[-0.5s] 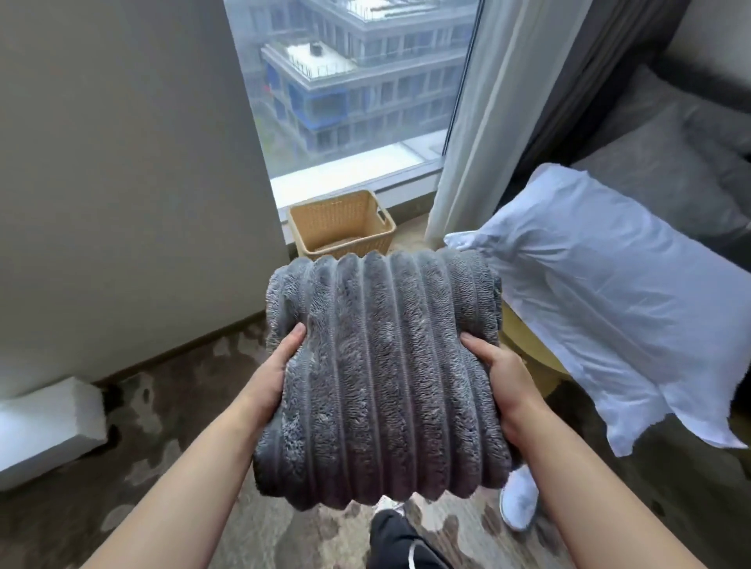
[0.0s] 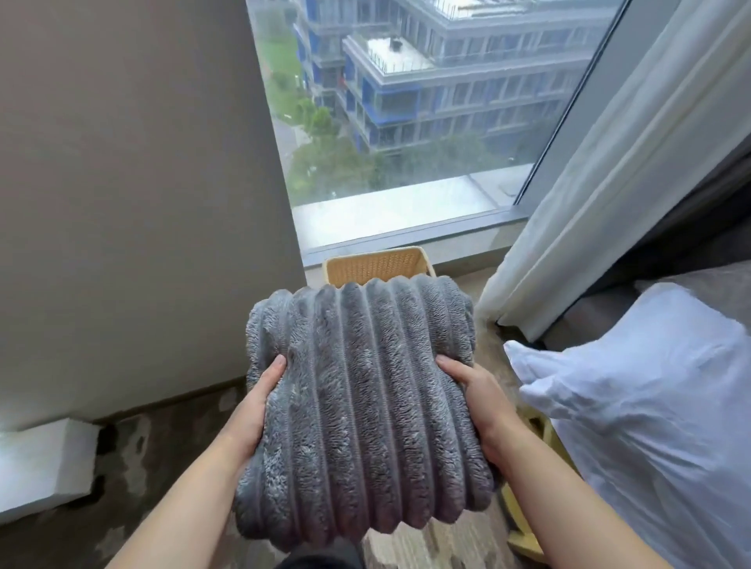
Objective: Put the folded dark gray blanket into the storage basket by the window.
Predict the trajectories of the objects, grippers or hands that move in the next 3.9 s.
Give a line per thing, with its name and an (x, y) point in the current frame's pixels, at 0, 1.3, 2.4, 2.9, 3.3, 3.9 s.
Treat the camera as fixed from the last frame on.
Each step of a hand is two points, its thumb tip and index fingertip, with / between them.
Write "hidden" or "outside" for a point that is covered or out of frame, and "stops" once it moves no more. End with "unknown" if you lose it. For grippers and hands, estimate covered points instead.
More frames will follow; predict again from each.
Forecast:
folded dark gray ribbed blanket: (364, 408) (389, 279) (381, 292) (379, 303) (380, 313) (380, 312)
left hand: (288, 360)/(315, 368) (360, 269)/(362, 273) (361, 280)/(349, 274) (371, 295)/(361, 289) (372, 309)/(364, 300) (371, 305)/(363, 297)
right hand: (433, 362)/(425, 355) (414, 276)/(410, 278) (400, 280)/(409, 275) (382, 295)/(384, 285) (384, 306)/(385, 294) (383, 304)/(384, 295)

